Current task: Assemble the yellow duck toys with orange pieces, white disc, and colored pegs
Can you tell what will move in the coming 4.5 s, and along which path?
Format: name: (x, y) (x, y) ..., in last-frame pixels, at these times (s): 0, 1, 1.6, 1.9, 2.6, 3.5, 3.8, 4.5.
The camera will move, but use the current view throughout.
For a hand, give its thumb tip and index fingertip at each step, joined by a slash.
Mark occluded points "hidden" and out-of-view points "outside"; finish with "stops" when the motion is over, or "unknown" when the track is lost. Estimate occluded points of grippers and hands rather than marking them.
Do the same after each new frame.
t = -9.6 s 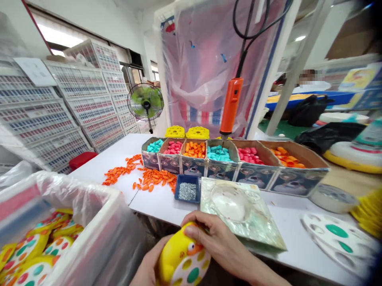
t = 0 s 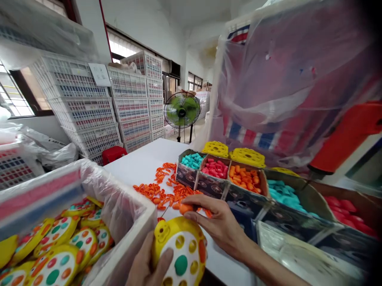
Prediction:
yellow duck toy with white disc: (180, 256) outside outside outside outside outside outside outside
orange duck foot piece: (186, 209) (228, 267) (264, 247) outside outside outside outside outside
left hand: (173, 250)/(171, 235) outside/(231, 285) outside/(212, 283) outside outside outside outside outside/(176, 267)
right hand: (184, 215)/(180, 207) (233, 274)/(224, 260) (262, 256)/(253, 246) outside outside outside outside outside

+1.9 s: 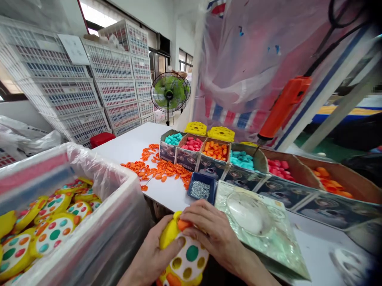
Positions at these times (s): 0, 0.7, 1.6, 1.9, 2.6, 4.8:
yellow duck toy with white disc: (184, 254) (187, 258) (192, 263) (181, 245) (161, 234) (159, 234)
orange duck foot piece: (184, 225) (187, 225) (190, 230) (189, 213) (183, 219) hidden
left hand: (183, 239)/(183, 222) (190, 245)/(191, 231) (191, 258)/(192, 247) (177, 248)/(175, 218) (151, 220)/(149, 209) (145, 223)/(150, 216)
right hand: (184, 231)/(180, 220) (190, 231)/(185, 222) (190, 235)/(189, 232) (190, 215)/(188, 216) (186, 219)/(183, 221) (157, 179)/(158, 181)

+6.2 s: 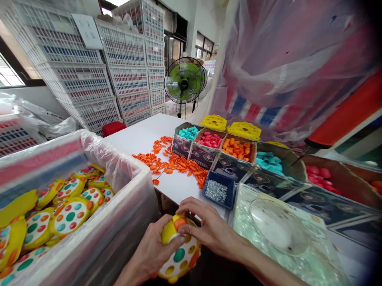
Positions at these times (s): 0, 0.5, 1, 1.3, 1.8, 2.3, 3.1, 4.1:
yellow duck toy with white disc: (178, 250) (182, 254) (198, 215) (215, 202) (266, 205) (270, 210) (276, 215) (276, 215)
orange duck foot piece: (155, 275) (158, 273) (191, 245) (224, 234) (328, 253) (349, 265) hidden hidden
orange duck foot piece: (180, 224) (181, 221) (180, 190) (202, 195) (251, 206) hidden hidden hidden
left hand: (184, 236)/(179, 235) (185, 230)/(179, 229) (185, 197)/(184, 189) (217, 204)/(206, 190) (313, 252)/(316, 242) (328, 264)/(328, 240) (349, 184)/(342, 177) outside
right hand: (178, 228)/(176, 219) (180, 222)/(179, 211) (231, 231)/(228, 204) (284, 274)/(270, 241) unknown

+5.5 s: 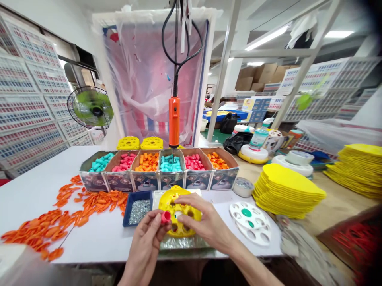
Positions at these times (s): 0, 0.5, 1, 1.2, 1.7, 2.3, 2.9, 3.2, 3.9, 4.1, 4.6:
pinkish-red peg: (166, 218) (168, 219) (175, 199) (181, 202) stops
teal peg: hidden hidden hidden hidden hidden hidden (179, 158) (185, 165) (168, 210) (167, 213) (168, 213)
orange peg: hidden hidden hidden hidden hidden hidden (145, 161) (146, 161) (144, 209) (144, 214) (148, 224)
left hand: (163, 215)/(161, 212) (167, 221)/(164, 217) (166, 229)/(163, 220) (165, 228)/(163, 219) (157, 212)/(156, 203) (153, 168)/(151, 168) (151, 163)/(149, 163) (147, 164)/(148, 160) (145, 212)/(146, 206) (145, 217)/(147, 212) (152, 226)/(150, 213)
right hand: (178, 215)/(174, 204) (172, 222)/(170, 217) (175, 200)/(172, 198) (172, 202)/(169, 199) (187, 186)/(183, 186) (166, 166)/(168, 164) (181, 159)/(178, 156) (186, 169)/(183, 160) (171, 216)/(162, 207) stops

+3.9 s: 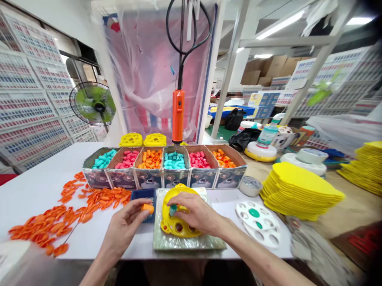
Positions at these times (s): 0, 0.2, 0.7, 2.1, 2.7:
orange peg: (148, 208) (149, 213) (153, 223) (180, 226) (180, 225)
left hand: (149, 211)/(150, 205) (149, 217)/(151, 211) (156, 225)/(155, 212) (162, 233)/(156, 213) (164, 235)/(159, 214)
right hand: (176, 215)/(167, 207) (176, 217)/(165, 206) (174, 218)/(167, 208) (181, 229)/(172, 222) (181, 225)/(174, 221)

